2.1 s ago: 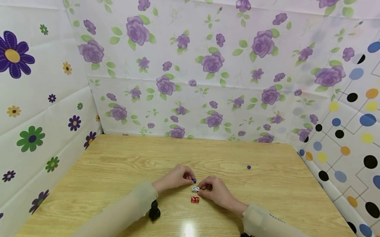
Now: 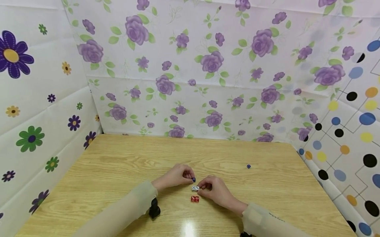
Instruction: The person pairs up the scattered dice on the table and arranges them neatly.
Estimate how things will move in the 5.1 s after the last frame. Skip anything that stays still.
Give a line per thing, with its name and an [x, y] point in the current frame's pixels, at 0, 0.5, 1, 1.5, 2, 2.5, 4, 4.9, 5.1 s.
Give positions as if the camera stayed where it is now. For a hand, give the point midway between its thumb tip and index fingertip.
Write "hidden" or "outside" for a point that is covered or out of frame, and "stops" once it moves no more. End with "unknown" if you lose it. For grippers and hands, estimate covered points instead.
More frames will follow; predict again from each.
dark blue die: [249, 167] [249, 167] [249, 167] [249, 167] [249, 167] hidden [243, 167] [213, 176] [209, 178]
right hand: [195, 188] [195, 188] [194, 188] [195, 188] [209, 173] [235, 158] [240, 166] [211, 175] [206, 177]

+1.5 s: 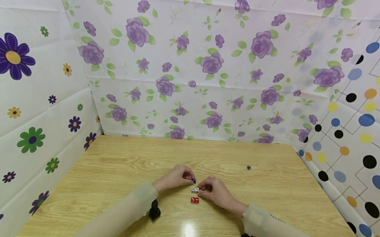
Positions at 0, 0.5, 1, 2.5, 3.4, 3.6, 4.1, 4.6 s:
dark blue die: [249, 167] [249, 167] hidden [243, 168] [213, 177] [209, 179] [202, 180] [199, 180]
right hand: [195, 189] [209, 174] [235, 159] [240, 167] [211, 176] [206, 178] [199, 180] [196, 180]

